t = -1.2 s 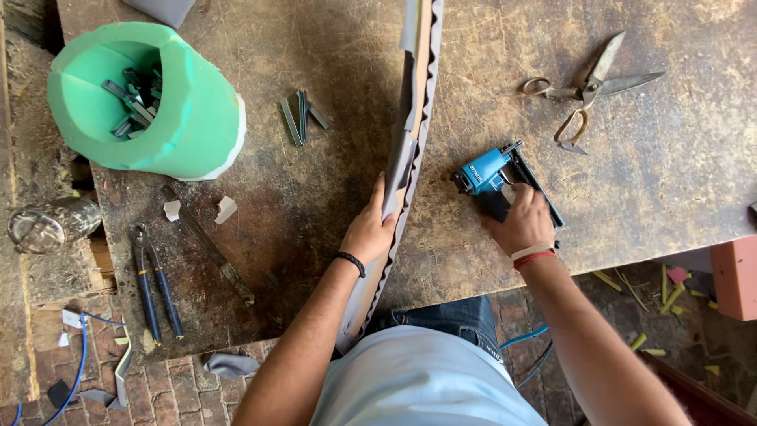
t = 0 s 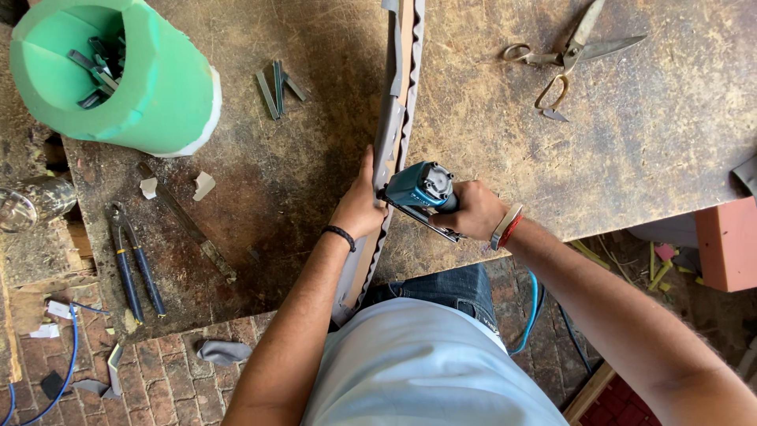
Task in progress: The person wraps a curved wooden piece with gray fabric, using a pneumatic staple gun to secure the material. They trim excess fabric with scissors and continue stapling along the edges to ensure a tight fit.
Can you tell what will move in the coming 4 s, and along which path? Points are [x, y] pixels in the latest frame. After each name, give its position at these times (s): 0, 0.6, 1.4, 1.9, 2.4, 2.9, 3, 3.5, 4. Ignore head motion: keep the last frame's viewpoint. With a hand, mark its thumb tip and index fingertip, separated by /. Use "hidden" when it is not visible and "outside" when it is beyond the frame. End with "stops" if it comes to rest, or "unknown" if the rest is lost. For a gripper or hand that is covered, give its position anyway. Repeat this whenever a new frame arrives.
curved wooden piece with gray fabric: [396, 124] [412, 123] [389, 111] [385, 106] [399, 107] [405, 119] [405, 124] [406, 128] [408, 109]
blue pneumatic staple gun: [428, 195] [469, 176] [469, 176] [465, 163] [431, 179] [419, 229] [421, 234] [443, 225] [501, 182]
left hand: [384, 208]/[365, 145] [413, 182]/[392, 137] [379, 211]/[360, 175] [367, 207]/[350, 160] [376, 212]/[358, 160] [387, 236]/[368, 171] [375, 224]/[372, 180] [373, 204]/[370, 179] [359, 222]/[357, 171]
right hand: [431, 222]/[442, 214] [399, 215]/[390, 221] [389, 189]/[377, 192] [457, 194]/[477, 146] [421, 197]/[453, 191] [415, 246]/[436, 237] [417, 254]/[442, 247] [435, 243]/[454, 238] [500, 190]/[510, 162]

